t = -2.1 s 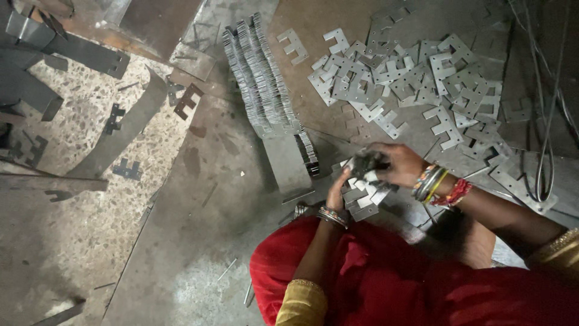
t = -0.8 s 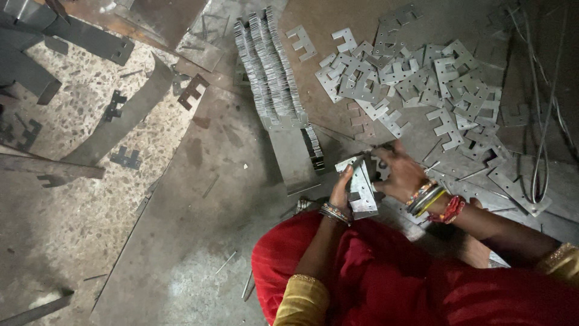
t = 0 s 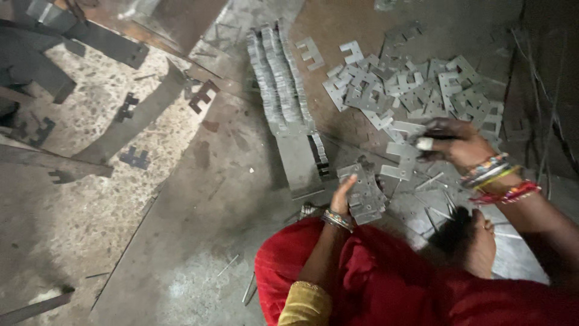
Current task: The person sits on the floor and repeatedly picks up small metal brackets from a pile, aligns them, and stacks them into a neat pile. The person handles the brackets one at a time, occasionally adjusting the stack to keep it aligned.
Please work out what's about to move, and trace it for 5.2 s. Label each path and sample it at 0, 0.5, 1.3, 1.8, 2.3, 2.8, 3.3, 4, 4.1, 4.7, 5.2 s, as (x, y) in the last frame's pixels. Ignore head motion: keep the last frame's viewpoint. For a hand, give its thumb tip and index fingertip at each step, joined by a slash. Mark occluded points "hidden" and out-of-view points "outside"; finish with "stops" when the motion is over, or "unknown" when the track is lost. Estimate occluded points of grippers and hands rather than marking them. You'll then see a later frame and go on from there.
right hand: (426, 143)/(421, 137) (411, 85)/(407, 73) (366, 104)/(373, 75) (367, 113)/(364, 84) (414, 143)/(411, 127) (415, 164)/(403, 154) (422, 153)/(420, 137) (427, 163)/(427, 151) (427, 160)/(428, 148) (422, 188)/(410, 171) (408, 159)/(398, 136)

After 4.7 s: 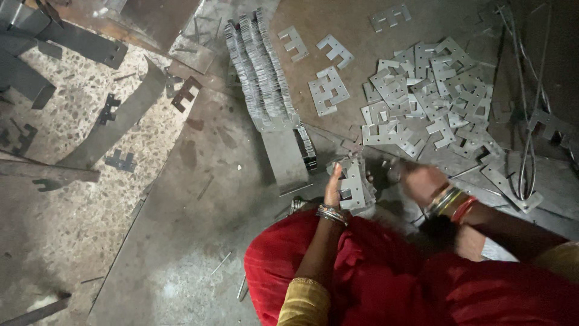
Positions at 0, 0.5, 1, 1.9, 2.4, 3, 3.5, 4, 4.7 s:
bunch of E-shaped metal brackets: (354, 185) (351, 185) (352, 187) (348, 184) (356, 185) (311, 137) (303, 141) (287, 144) (285, 143)
E-shaped metal bracket: hidden hidden hidden (365, 158) (353, 169) hidden hidden hidden hidden
left hand: (336, 166)/(357, 168) (339, 169)/(358, 170) (321, 168)/(335, 160) (329, 172)/(341, 165) (343, 174)/(346, 167) (317, 161)/(303, 120) (307, 164)/(286, 116) (292, 161)/(243, 127) (294, 165)/(249, 130)
right hand: (406, 181)/(393, 163) (391, 152)/(380, 129) (393, 159)/(377, 142) (381, 154)/(375, 141) (373, 170)/(369, 155) (329, 157)/(330, 116) (318, 151)/(313, 122) (310, 152)/(313, 110) (301, 167)/(312, 114)

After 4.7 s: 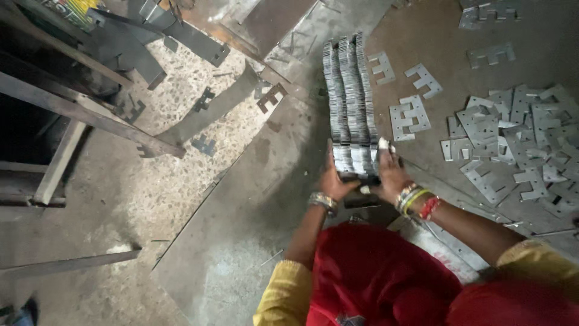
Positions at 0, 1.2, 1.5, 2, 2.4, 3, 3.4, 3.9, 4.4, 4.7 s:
bunch of E-shaped metal brackets: (409, 118) (409, 118) (409, 118) (409, 118) (409, 118) (409, 118) (422, 120) (420, 148) (415, 158) (413, 157)
left hand: (360, 182)/(326, 141) (359, 172)/(324, 142) (359, 173)/(325, 145) (362, 167)/(326, 140) (368, 167)/(323, 133) (446, 146)/(430, 118) (436, 147)/(413, 117) (435, 177)/(416, 159) (416, 151)/(427, 143) (401, 170)/(422, 146)
right hand: (365, 186)/(389, 138) (373, 174)/(397, 125) (375, 175)/(392, 133) (375, 170)/(390, 134) (444, 158)/(454, 138) (562, 168)/outside (573, 153)/outside (543, 159)/(553, 144) (538, 159)/(536, 128) (556, 161)/(559, 139)

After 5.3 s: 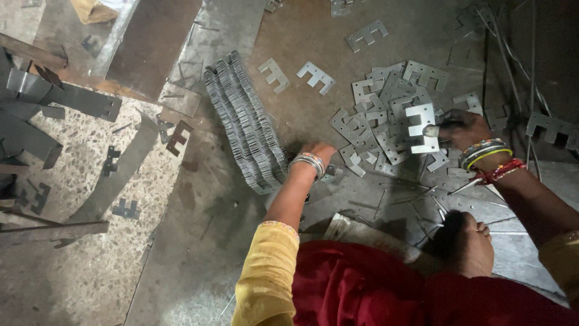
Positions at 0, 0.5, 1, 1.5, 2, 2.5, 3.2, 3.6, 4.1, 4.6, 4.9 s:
bunch of E-shaped metal brackets: (326, 165) (350, 165) (359, 190) (349, 182) (361, 208) (358, 187) (354, 196) (347, 193) (339, 193) (348, 201) (341, 205)
few E-shaped metal brackets: (422, 128) (402, 151) (381, 173) (380, 180) (385, 188) (396, 172) (384, 184) hidden hidden hidden hidden
left hand: (323, 155)/(327, 154) (356, 164)/(352, 156) (354, 188)/(353, 186) (334, 187)/(344, 172) (346, 180)/(361, 202) (352, 203)/(356, 175) (334, 177)/(359, 184) (339, 182)/(360, 188) (336, 188)/(337, 182) stops
right hand: (432, 131)/(438, 124) (415, 154)/(413, 144) (391, 178)/(394, 168) (392, 184)/(388, 172) (401, 190)/(391, 172) (403, 176)/(401, 162) (403, 184)/(387, 171) (412, 145)/(422, 131) (409, 123)/(418, 115) (395, 148)/(402, 140) (392, 149)/(398, 137)

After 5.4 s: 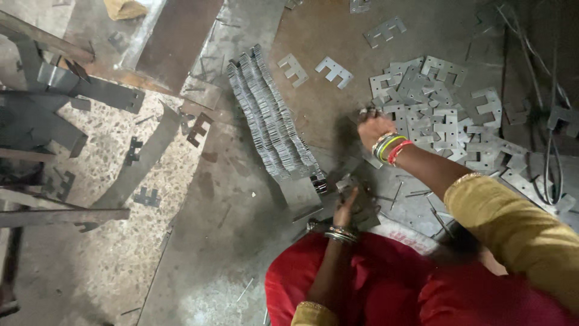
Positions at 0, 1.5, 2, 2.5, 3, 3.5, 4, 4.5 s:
E-shaped metal bracket: (362, 118) (309, 99) stops
E-shaped metal bracket: hidden hidden hidden (366, 159) (355, 190) hidden hidden hidden
left hand: (354, 191)/(355, 191) (349, 186)/(355, 184) (334, 181)/(362, 181) (339, 180)/(355, 184) (350, 183)/(352, 179) (341, 179)/(361, 181) (348, 179)/(370, 183) (359, 182)/(369, 189)
right hand: (368, 131)/(369, 130) (391, 133)/(412, 121) (386, 175)/(371, 158) (371, 159)/(364, 135) (394, 150)/(378, 142) (387, 158)/(375, 156) (414, 128)/(418, 126) (403, 154)/(403, 142)

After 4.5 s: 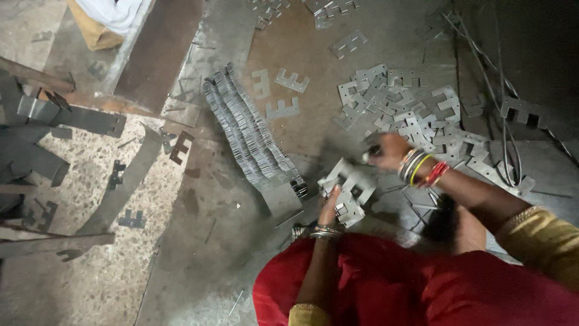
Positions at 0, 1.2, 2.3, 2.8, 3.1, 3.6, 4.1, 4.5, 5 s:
left hand: (336, 187)/(346, 192) (339, 186)/(345, 187) (315, 187)/(339, 186) (320, 186)/(339, 186) (321, 186)/(340, 186) (314, 182)/(335, 181) (331, 193)/(338, 188) (319, 184)/(334, 184) (330, 190)/(338, 188)
right hand: (371, 155)/(370, 143) (398, 141)/(401, 126) (382, 156)/(364, 148) (387, 147)/(369, 132) (381, 145)/(366, 126) (386, 170)/(372, 150) (391, 168)/(387, 150) (402, 163)/(405, 150) (401, 166)/(408, 144)

